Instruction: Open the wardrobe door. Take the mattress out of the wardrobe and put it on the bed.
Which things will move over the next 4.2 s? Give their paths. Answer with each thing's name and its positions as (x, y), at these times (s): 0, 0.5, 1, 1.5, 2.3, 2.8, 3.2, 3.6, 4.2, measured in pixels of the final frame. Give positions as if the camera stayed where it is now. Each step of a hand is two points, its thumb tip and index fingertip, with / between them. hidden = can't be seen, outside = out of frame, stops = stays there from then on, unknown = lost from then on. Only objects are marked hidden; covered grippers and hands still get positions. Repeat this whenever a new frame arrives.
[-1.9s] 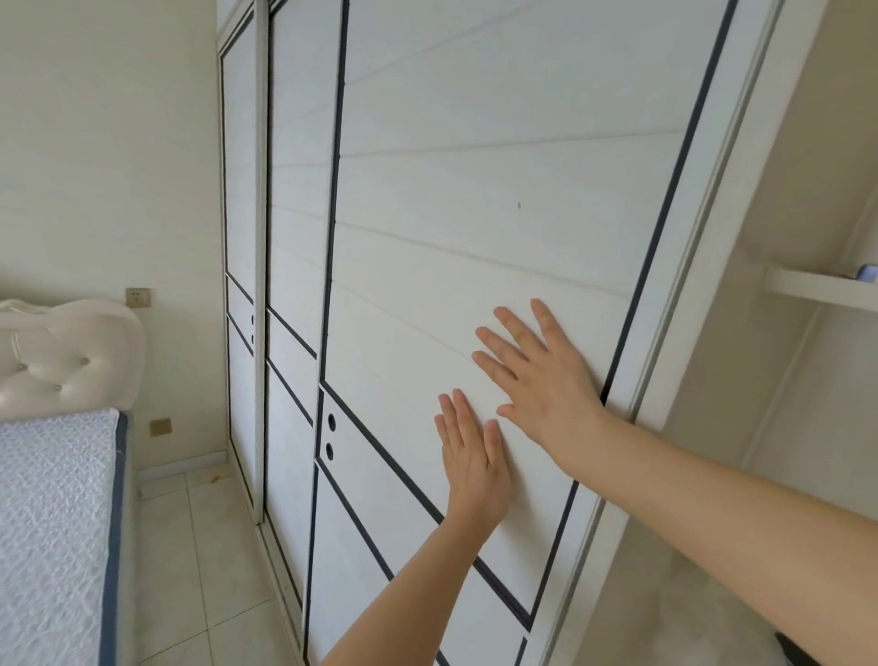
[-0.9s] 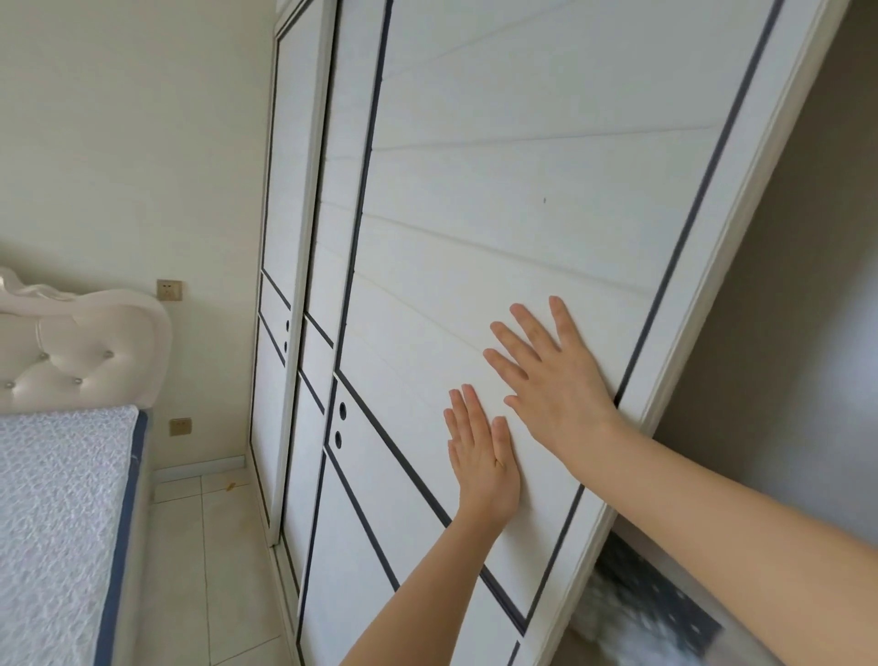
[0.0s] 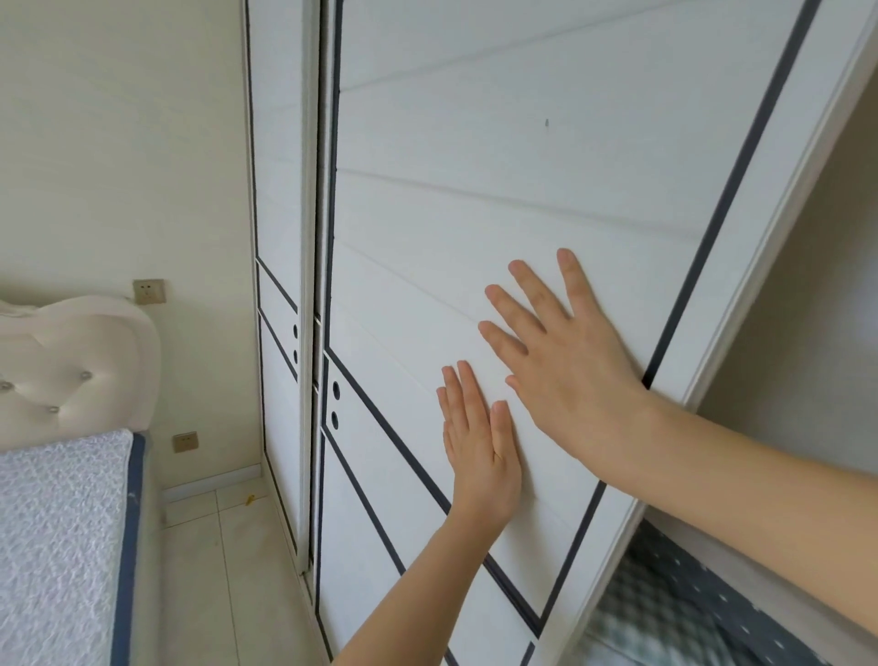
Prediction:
white sliding wardrobe door with black trim: (487, 282) (419, 245) (402, 244) (504, 488) stops
small grey mattress pad with blue quilted panel: (755, 590) (755, 590) (755, 590) (755, 590) (755, 590) outside (861, 629) (824, 628) (825, 660)
left hand: (495, 401)/(461, 360) (431, 353)/(407, 323) (409, 343)/(394, 314) (410, 356)/(406, 335) (654, 562)/(692, 552) (770, 597)/(708, 606) (729, 611)/(683, 606) (715, 631)/(667, 608) (672, 587)/(625, 559)
right hand: (499, 378)/(471, 308) (430, 334)/(408, 281) (411, 320)/(394, 269) (413, 342)/(416, 326) (793, 585)/(805, 557) (812, 661)/(839, 632) (859, 580)/outside (874, 518)/outside outside

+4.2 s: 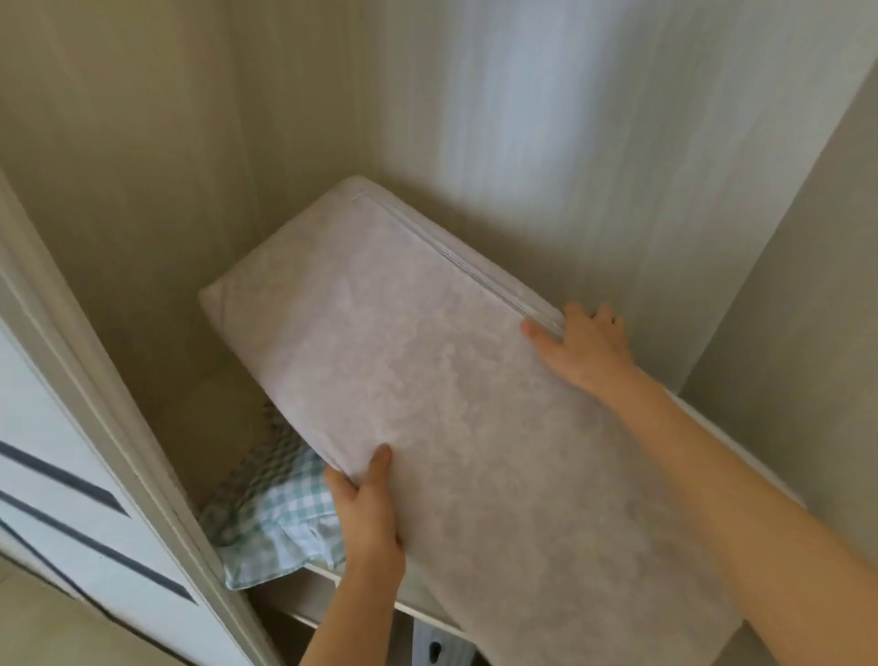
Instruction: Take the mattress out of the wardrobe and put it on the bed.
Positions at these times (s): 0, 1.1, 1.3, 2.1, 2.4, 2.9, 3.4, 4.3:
small grey mattress pad with blue quilted panel: (487, 433) outside hidden hidden hidden outside outside outside
right hand: (528, 321)/(569, 323) outside/(520, 637) outside unknown

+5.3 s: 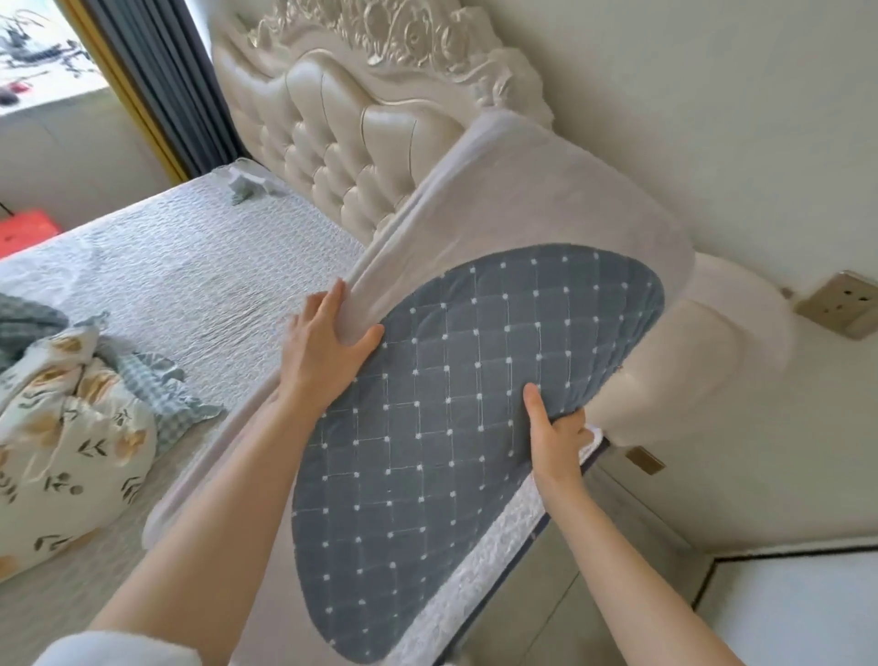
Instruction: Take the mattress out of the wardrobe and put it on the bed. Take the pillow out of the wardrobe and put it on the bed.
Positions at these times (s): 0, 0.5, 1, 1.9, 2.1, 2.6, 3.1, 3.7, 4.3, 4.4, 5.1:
small grey mattress pad with blue quilted panel: (439, 378) (448, 390) (408, 440) (388, 439) (389, 436) (420, 353) (427, 361) (419, 361) (433, 357) stops
left hand: (378, 321)/(334, 275) (401, 352)/(390, 325) (431, 404)/(426, 373) (373, 469)/(350, 512) (377, 462)/(351, 512) (392, 368)/(363, 364) (416, 386)/(384, 415) (434, 418)/(396, 416) (406, 540)/(394, 524) (394, 588)/(390, 576) outside
right hand: (527, 387)/(571, 392) (452, 455)/(483, 469) (434, 481)/(432, 491) (422, 387)/(425, 366) (416, 388)/(418, 366) (468, 330)/(472, 305) (457, 338)/(455, 317) (451, 360)/(456, 336) (410, 472)/(404, 455) (398, 505)/(388, 488) outside

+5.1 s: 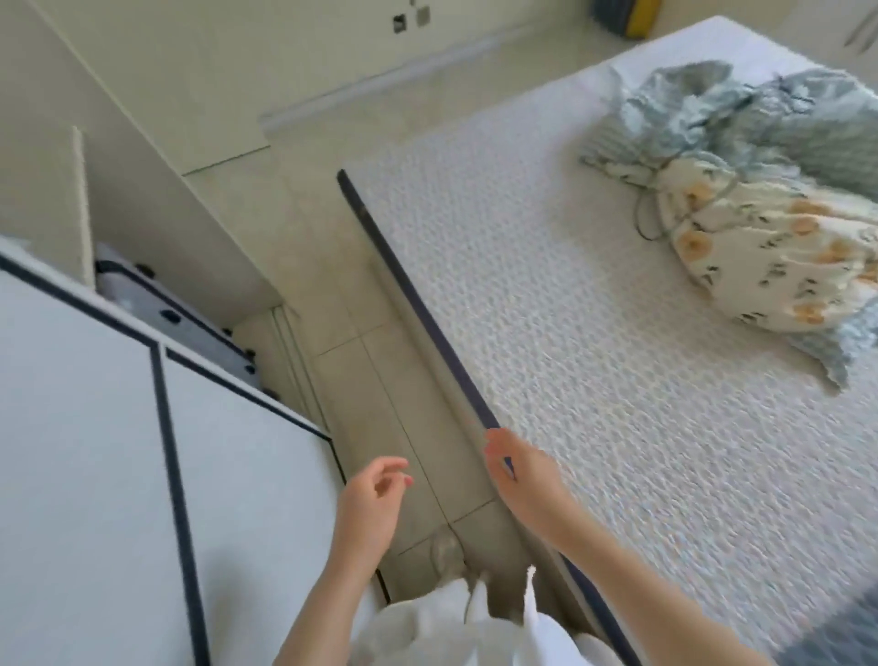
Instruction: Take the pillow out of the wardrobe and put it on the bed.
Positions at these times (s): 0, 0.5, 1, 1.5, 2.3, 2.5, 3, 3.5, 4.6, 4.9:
floral pillow with green gingham back: hidden outside outside outside outside outside outside outside outside (7, 160)
left hand: (394, 480)/(409, 470) (261, 351)/(266, 340) (165, 247)/(150, 238) (55, 232)/(22, 221) outside outside outside outside outside (16, 244)/(65, 308)
right hand: (492, 456)/(482, 446) (306, 301)/(300, 291) (185, 161)/(174, 156) (41, 158)/(19, 155) outside outside outside outside outside outside

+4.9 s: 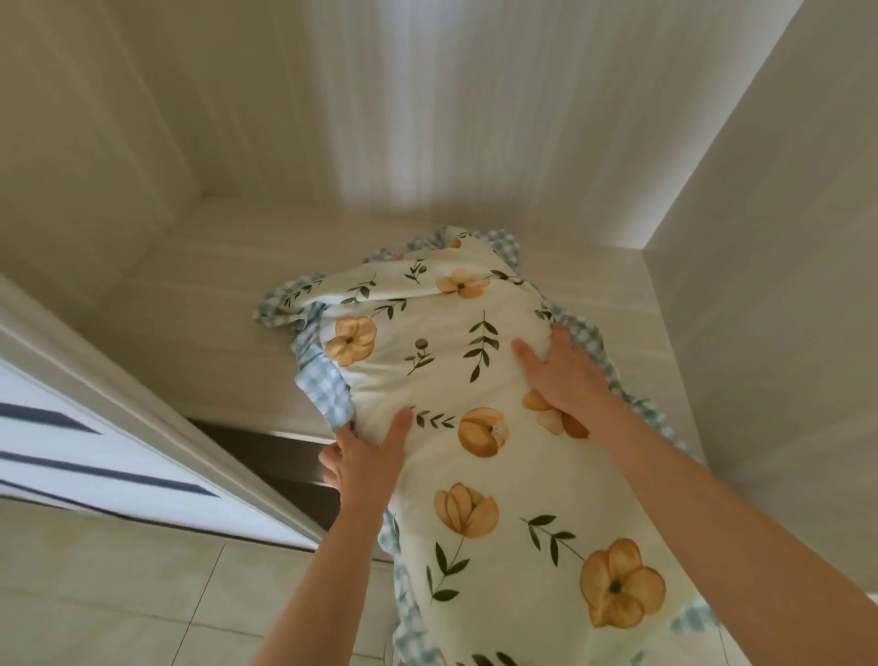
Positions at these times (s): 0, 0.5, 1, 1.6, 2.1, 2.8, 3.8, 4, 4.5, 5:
floral pillow with green gingham back: (487, 439) (519, 463) (507, 568) outside outside outside outside outside outside outside
left hand: (407, 410)/(349, 423) (439, 419)/(395, 435) (501, 592)/(386, 569) unknown
right hand: (515, 338)/(553, 323) (547, 361)/(574, 342) (560, 477)/(546, 440) outside outside outside outside outside unknown

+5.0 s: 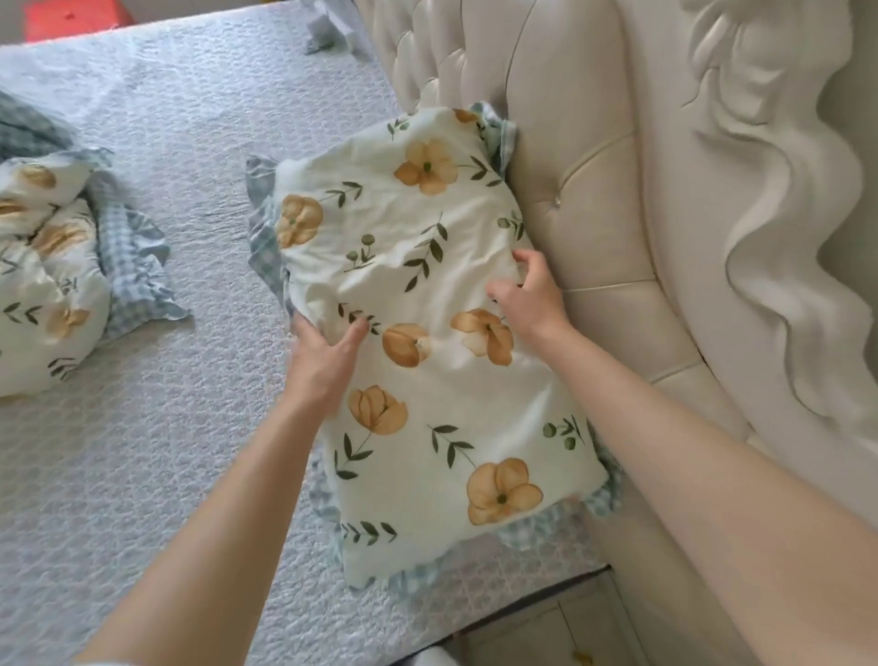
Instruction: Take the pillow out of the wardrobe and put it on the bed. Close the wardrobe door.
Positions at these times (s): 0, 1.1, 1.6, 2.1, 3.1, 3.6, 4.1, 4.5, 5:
left hand: (363, 316)/(308, 305) (421, 415)/(372, 408) (321, 495)/(321, 475) outside unknown
right hand: (491, 283)/(512, 254) (514, 390)/(527, 355) (452, 424)/(450, 391) outside unknown

